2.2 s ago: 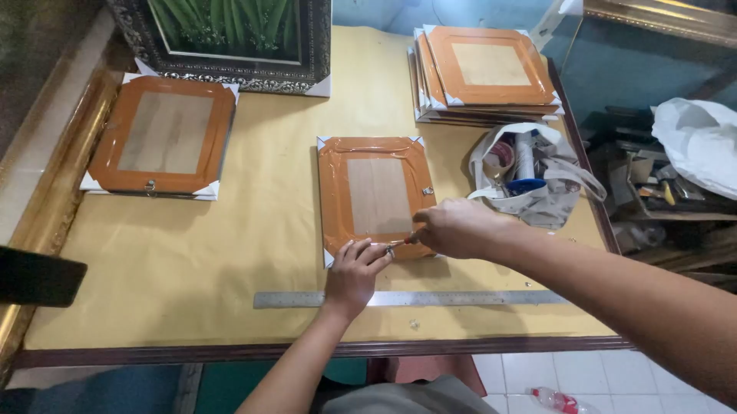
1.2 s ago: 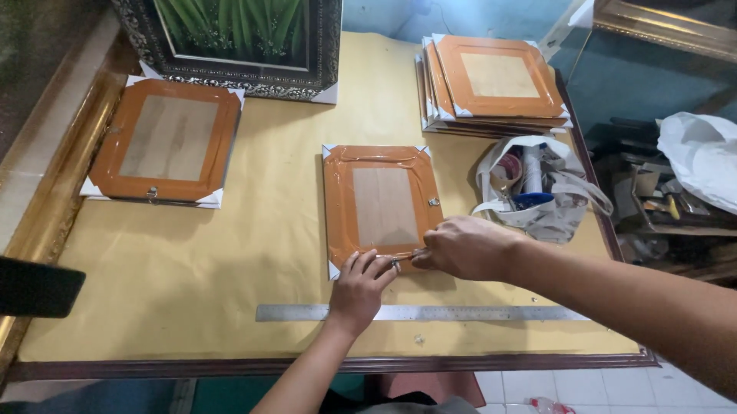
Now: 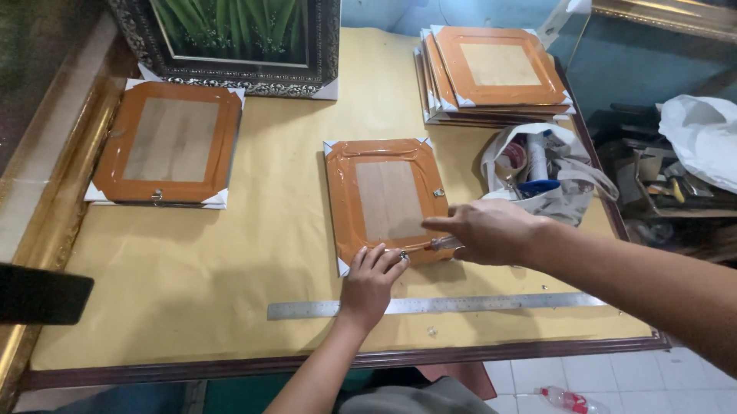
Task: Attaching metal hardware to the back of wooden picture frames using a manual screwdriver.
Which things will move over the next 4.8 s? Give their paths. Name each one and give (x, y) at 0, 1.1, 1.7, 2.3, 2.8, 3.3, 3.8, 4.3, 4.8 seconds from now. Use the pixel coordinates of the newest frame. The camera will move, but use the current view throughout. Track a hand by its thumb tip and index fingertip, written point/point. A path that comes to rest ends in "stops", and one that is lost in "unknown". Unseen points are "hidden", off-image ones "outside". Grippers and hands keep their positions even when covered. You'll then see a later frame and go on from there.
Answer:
screwdriver with red and clear handle: (435, 244) (422, 245) (415, 246) (417, 243) (423, 240) (421, 241) (423, 244) (413, 236) (428, 236)
right hand: (461, 251)/(428, 229) (434, 244)/(424, 244) (429, 253)/(422, 262) (435, 248)/(428, 249) (419, 228)/(438, 216) (425, 248)/(415, 241) (438, 244)/(426, 248) (416, 229)/(411, 203) (428, 221)/(426, 224)

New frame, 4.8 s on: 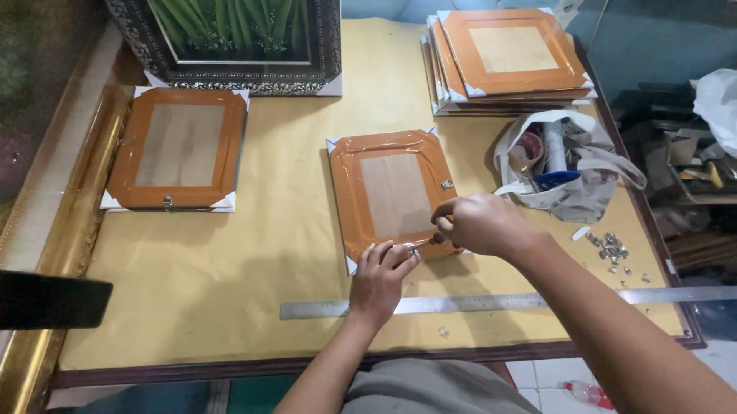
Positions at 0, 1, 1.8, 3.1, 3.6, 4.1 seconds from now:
right hand: (436, 223)/(434, 225) (449, 221)/(445, 232) (455, 246)/(436, 248) (431, 232)/(427, 236) (428, 228)/(426, 234) (450, 239)/(436, 241)

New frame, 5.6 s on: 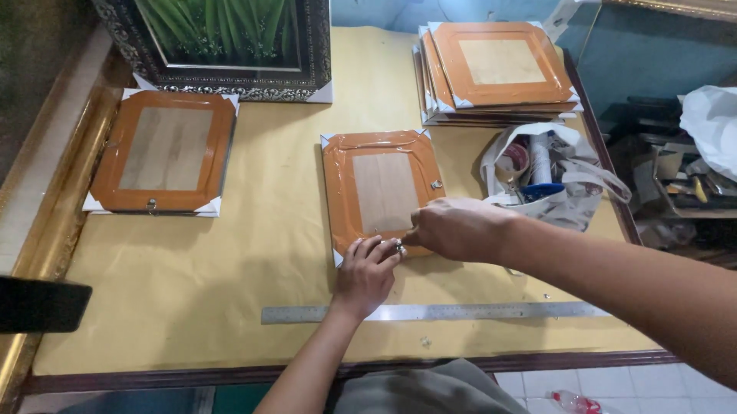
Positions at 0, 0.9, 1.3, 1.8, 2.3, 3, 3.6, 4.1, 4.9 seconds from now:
screwdriver with red and clear handle: (410, 238) (408, 236) (410, 232) (418, 233) (409, 233) (410, 233) (420, 230) (422, 225) (421, 236)
right hand: (418, 235)/(425, 247) (416, 225)/(422, 232) (437, 215)/(415, 237) (427, 226)/(434, 227) (416, 234)/(412, 237) (413, 231)/(434, 229) (445, 220)/(424, 231) (435, 215)/(426, 225) (442, 235)/(424, 246)

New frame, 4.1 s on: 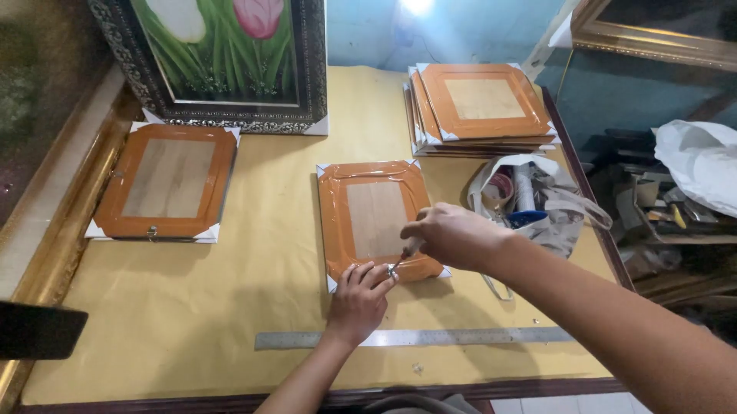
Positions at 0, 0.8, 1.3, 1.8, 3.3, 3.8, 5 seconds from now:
right hand: (422, 241)/(413, 251) (428, 261)/(411, 271) (419, 256)/(412, 231) (433, 245)/(434, 251) (439, 256)/(435, 249) (427, 254)/(427, 255) (423, 259)/(415, 266)

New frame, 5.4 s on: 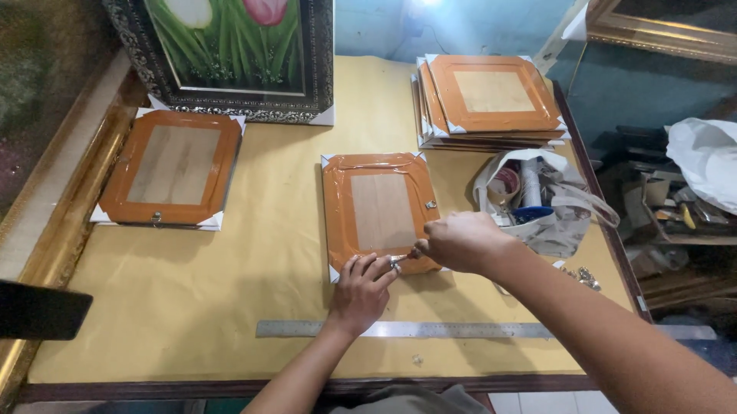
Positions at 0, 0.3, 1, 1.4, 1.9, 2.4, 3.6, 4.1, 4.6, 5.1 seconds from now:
right hand: (425, 249)/(437, 245) (428, 250)/(417, 257) (428, 248)/(417, 254) (422, 249)/(437, 248) (425, 252)/(426, 253) (441, 265)/(423, 258) (409, 256)/(418, 248) (409, 246)/(424, 259) (408, 241)/(421, 254) (420, 253)/(410, 260)

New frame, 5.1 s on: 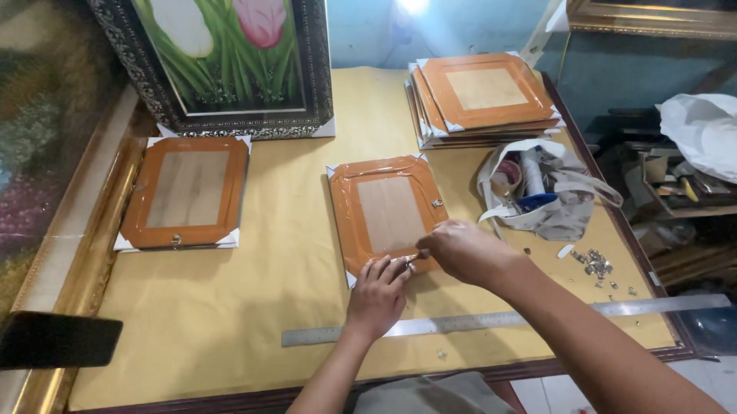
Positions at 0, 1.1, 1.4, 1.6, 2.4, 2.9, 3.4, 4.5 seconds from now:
right hand: (436, 251)/(427, 258) (438, 242)/(458, 245) (439, 251)/(422, 260) (427, 237)/(425, 244) (448, 243)/(443, 239) (434, 248)/(437, 260) (449, 250)/(432, 230) (443, 239)/(438, 238)

